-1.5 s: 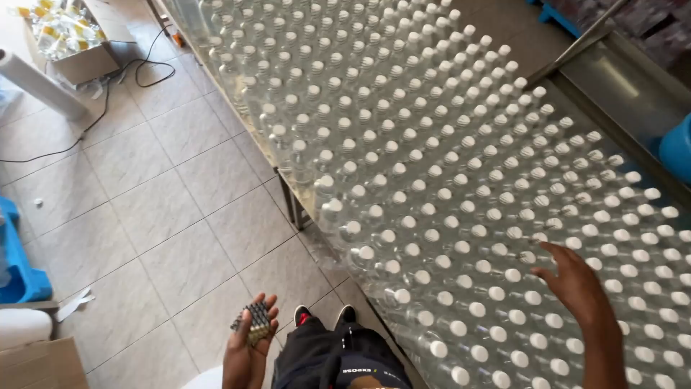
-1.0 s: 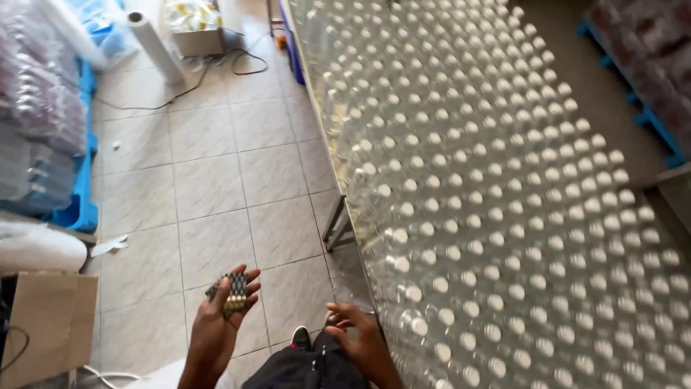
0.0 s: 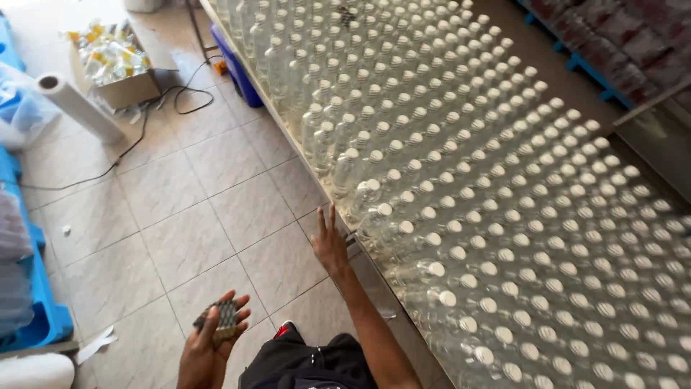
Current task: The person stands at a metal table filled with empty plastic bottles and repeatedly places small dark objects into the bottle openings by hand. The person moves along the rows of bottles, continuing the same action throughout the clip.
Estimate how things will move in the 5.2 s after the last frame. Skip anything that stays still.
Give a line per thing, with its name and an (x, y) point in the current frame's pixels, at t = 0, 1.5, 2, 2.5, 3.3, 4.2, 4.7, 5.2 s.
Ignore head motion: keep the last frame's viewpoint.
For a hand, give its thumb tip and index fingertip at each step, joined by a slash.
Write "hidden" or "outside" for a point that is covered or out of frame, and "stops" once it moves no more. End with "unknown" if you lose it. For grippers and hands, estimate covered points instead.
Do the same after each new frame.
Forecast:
stack of black and gold cap seals: (220, 320) outside outside outside outside outside outside outside
clear printed cap seal: hidden hidden hidden hidden hidden (658, 380) (641, 377) (619, 373)
left hand: (213, 312)/(232, 299) outside unknown

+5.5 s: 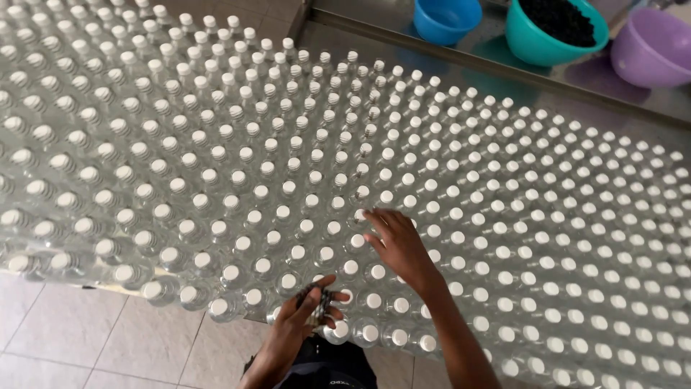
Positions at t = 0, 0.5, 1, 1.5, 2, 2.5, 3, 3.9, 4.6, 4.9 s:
stack of black and gold cap seals: (318, 303) (333, 311) (301, 309) (301, 305) (291, 327) (275, 343) (313, 336) (296, 354) (253, 362) (256, 354)
clear printed cap seal: hidden (344, 299) (359, 234) (356, 241) stops
clear printed cap seal: hidden hidden hidden hidden hidden hidden (323, 330) (349, 262) stops
left hand: (317, 289)/(335, 278) (344, 307)/(361, 300) (304, 295)/(321, 284) (302, 291)/(320, 278) (288, 313)/(304, 295) (268, 331)/(285, 310) (321, 335)/(338, 336) (293, 345)/(312, 329) (253, 348)/(272, 332) (256, 341)/(279, 324)
right hand: (367, 237)/(364, 213) (346, 311)/(347, 300) (359, 242)/(358, 222) (357, 248)/(355, 234) (357, 251)/(353, 232) (362, 255)/(357, 231) (326, 343)/(323, 329) (352, 263)/(350, 248) (345, 274)/(353, 252) (345, 278)/(350, 253)

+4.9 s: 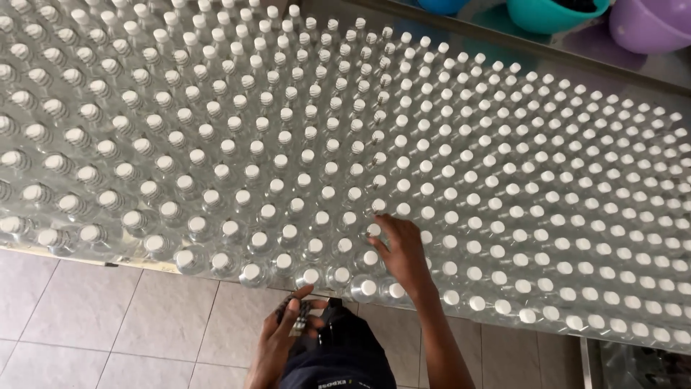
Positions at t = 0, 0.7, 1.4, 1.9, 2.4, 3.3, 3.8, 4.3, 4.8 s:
stack of black and gold cap seals: (294, 313) (337, 319) (284, 344) (270, 349) (310, 337) (368, 344) (304, 366) (251, 379) (252, 372)
clear printed cap seal: hidden (348, 308) (369, 255) stops
clear printed cap seal: hidden hidden hidden hidden hidden (384, 336) (366, 276) stops
left hand: (294, 301)/(311, 286) (347, 317)/(361, 306) (280, 331)/(292, 314) (268, 336)/(286, 319) (311, 326)/(325, 311) (379, 343)/(393, 339) (302, 352)/(313, 337) (249, 363)/(264, 346) (251, 355)/(265, 339)
right hand: (369, 241)/(374, 216) (349, 317)/(351, 303) (376, 257)/(368, 245) (365, 266)/(368, 246) (363, 300)/(365, 280) (381, 345)/(384, 325) (367, 277)/(368, 264) stops

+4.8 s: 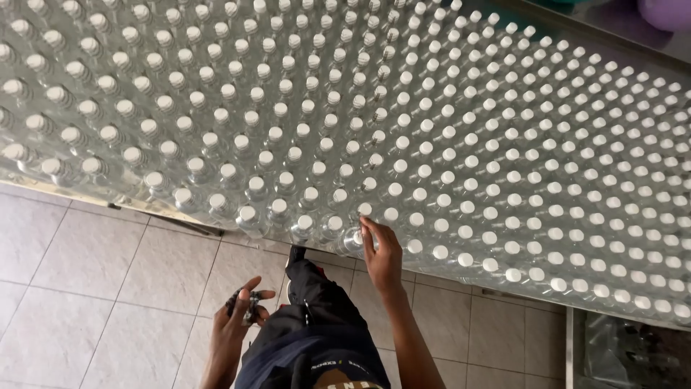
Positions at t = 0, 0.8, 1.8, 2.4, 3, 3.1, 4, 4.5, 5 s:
stack of black and gold cap seals: (245, 306) (293, 290) (373, 286) (372, 277) (364, 270) (364, 269) (334, 270) (342, 270) (382, 264)
clear printed cap seal: hidden hidden (385, 282) (397, 251) (428, 227) (422, 230) (390, 236) (387, 244) hidden
left hand: (244, 290)/(259, 280) (292, 274)/(308, 267) (380, 284)/(397, 280) (373, 267)/(388, 263) (365, 259)/(377, 251) (363, 258)/(375, 250) (333, 262)/(345, 251) (343, 260)/(353, 249) (386, 257)/(391, 248)
right hand: (364, 231)/(363, 219) (357, 249)/(365, 237) (383, 291)/(391, 272) (404, 257)/(396, 246) (431, 232)/(424, 234) (424, 235)/(417, 237) (394, 238)/(385, 230) (387, 256)/(384, 236) (398, 258)/(394, 237)

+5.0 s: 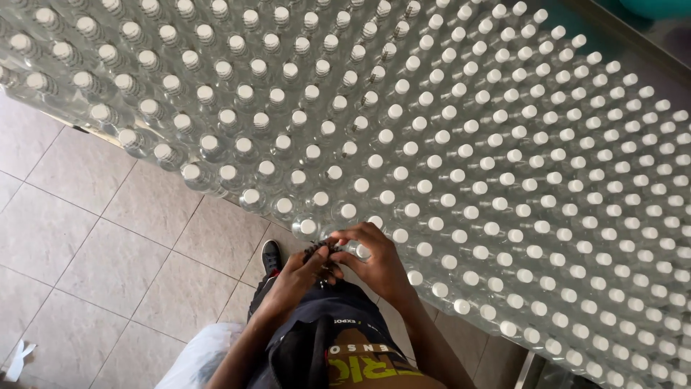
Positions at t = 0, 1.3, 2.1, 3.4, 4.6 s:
stack of black and gold cap seals: (320, 256) (283, 243) (322, 237) (311, 231) (316, 229)
clear printed cap seal: (334, 245) (349, 210) (345, 208) (345, 208) hidden
clear printed cap seal: hidden hidden (332, 229) (362, 185) (360, 185)
left hand: (324, 251)/(337, 241) (280, 236)/(302, 224) (322, 237)/(339, 230) (312, 220)/(331, 210) (321, 213)/(340, 208)
right hand: (330, 255)/(332, 233) (346, 219)/(358, 200) (327, 238)/(330, 220) (362, 196)/(366, 173) (376, 149)/(370, 138)

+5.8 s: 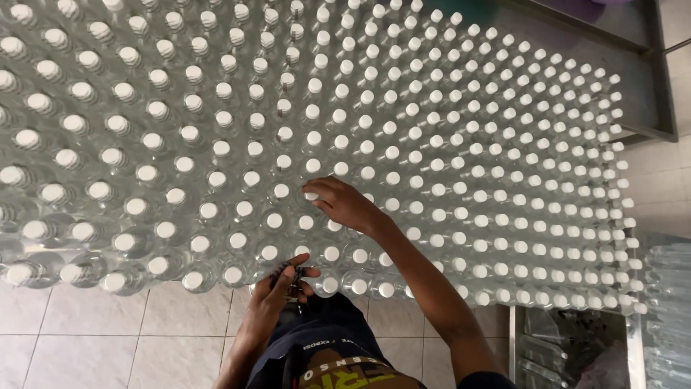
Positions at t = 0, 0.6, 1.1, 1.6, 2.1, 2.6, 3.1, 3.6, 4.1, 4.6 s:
stack of black and gold cap seals: (288, 281) (302, 282) (299, 277) (302, 272) (286, 275) (281, 275) (273, 280) (268, 285) (247, 302) (237, 312)
clear printed cap seal: hidden hidden (314, 263) (314, 257) (311, 161) (309, 158) (314, 162) stops
left hand: (290, 269)/(307, 256) (305, 270)/(323, 262) (299, 263)/(316, 249) (310, 269)/(330, 255) (286, 263)/(299, 248) (278, 264)/(293, 248) (274, 268)/(288, 251) (267, 274)/(282, 255) (243, 292)/(266, 272) (230, 302)/(256, 283)
right hand: (315, 203)/(303, 191) (397, 230)/(414, 201) (319, 274)/(320, 254) (316, 266)/(311, 246) (313, 156)/(305, 147) (308, 154)/(297, 146) (319, 164)/(309, 157) (326, 170)/(323, 170) (316, 181)/(320, 169) (309, 175)/(308, 162)

